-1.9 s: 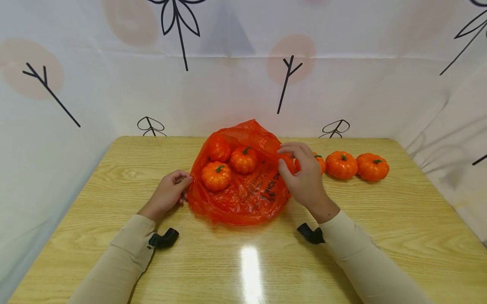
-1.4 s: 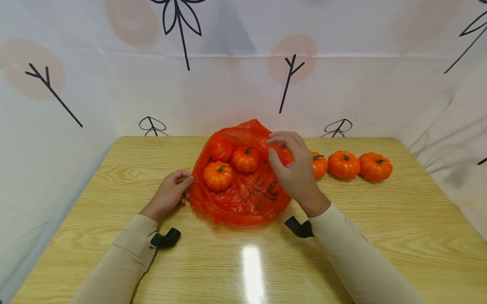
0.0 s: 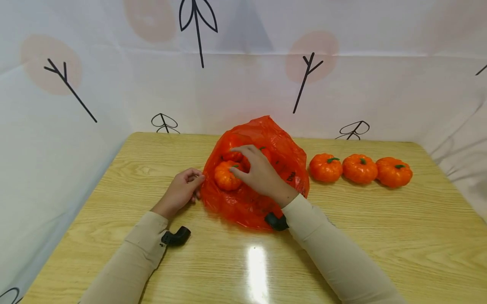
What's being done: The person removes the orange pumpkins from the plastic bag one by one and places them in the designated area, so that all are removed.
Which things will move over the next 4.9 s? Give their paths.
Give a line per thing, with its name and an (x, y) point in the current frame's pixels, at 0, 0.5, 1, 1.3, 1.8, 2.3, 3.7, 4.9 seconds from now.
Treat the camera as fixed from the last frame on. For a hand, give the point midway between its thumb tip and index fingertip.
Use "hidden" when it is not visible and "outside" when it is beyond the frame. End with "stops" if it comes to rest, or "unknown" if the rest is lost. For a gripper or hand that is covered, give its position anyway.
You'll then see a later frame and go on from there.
small orange pumpkin: (228, 176) (229, 176) (230, 176) (230, 169) (238, 165) (255, 168) (318, 178) (331, 191)
right hand: (236, 161) (231, 175) (232, 176) (235, 171) (248, 171) (266, 180) (331, 188) (341, 197)

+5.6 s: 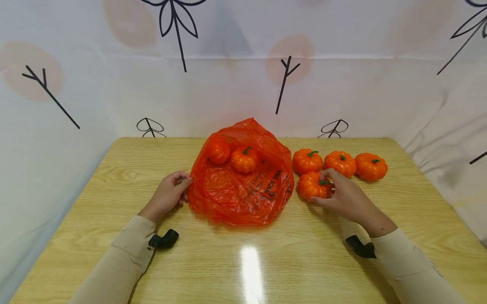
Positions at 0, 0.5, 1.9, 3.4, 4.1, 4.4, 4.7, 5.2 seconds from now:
right hand: (324, 192) (324, 191) (313, 171) (239, 160) (248, 160) (248, 162) (247, 166) (245, 162)

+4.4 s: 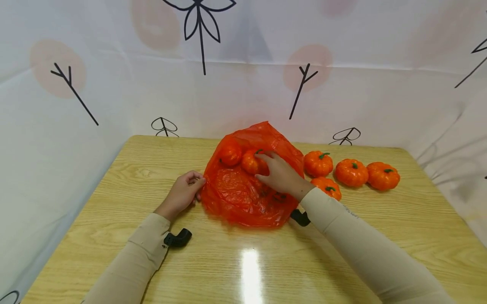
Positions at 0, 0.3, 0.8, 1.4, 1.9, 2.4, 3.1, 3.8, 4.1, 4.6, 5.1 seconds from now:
small orange pumpkin: (255, 161) (252, 164) (248, 167) (248, 169) (246, 171) (247, 171) (257, 175) (285, 177) (308, 178) (341, 180) (363, 185)
right hand: (262, 166) (261, 169) (259, 165) (258, 172) (254, 174) (255, 175) (266, 183) (297, 185) (319, 186) (353, 189) (376, 192)

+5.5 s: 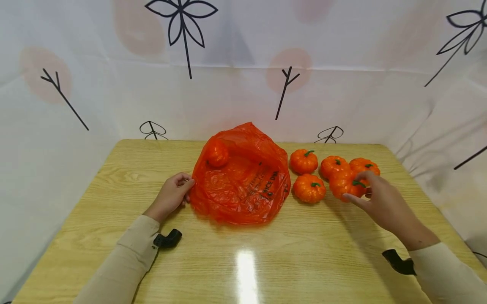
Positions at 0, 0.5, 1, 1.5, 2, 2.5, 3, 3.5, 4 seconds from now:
small orange pumpkin: (348, 186) (343, 190) (341, 190) stops
right hand: (356, 189) (351, 192) (349, 190) (345, 185) (342, 180) (309, 179) (260, 178) (234, 169) (227, 162)

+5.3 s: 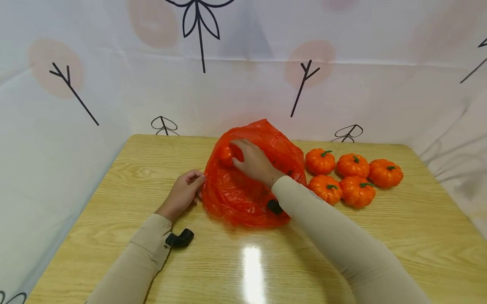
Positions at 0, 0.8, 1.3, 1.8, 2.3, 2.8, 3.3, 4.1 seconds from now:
small orange pumpkin: (230, 155) (230, 155) (234, 153) (241, 156) (242, 159) (245, 166) (254, 171) (279, 180)
right hand: (236, 151) (234, 152) (240, 156) (244, 156) (246, 161) (247, 168) (259, 171) (287, 178)

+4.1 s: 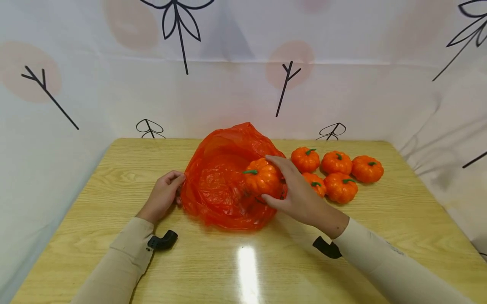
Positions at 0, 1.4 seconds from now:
small orange pumpkin: (263, 179) (308, 215)
right hand: (271, 177) (318, 218)

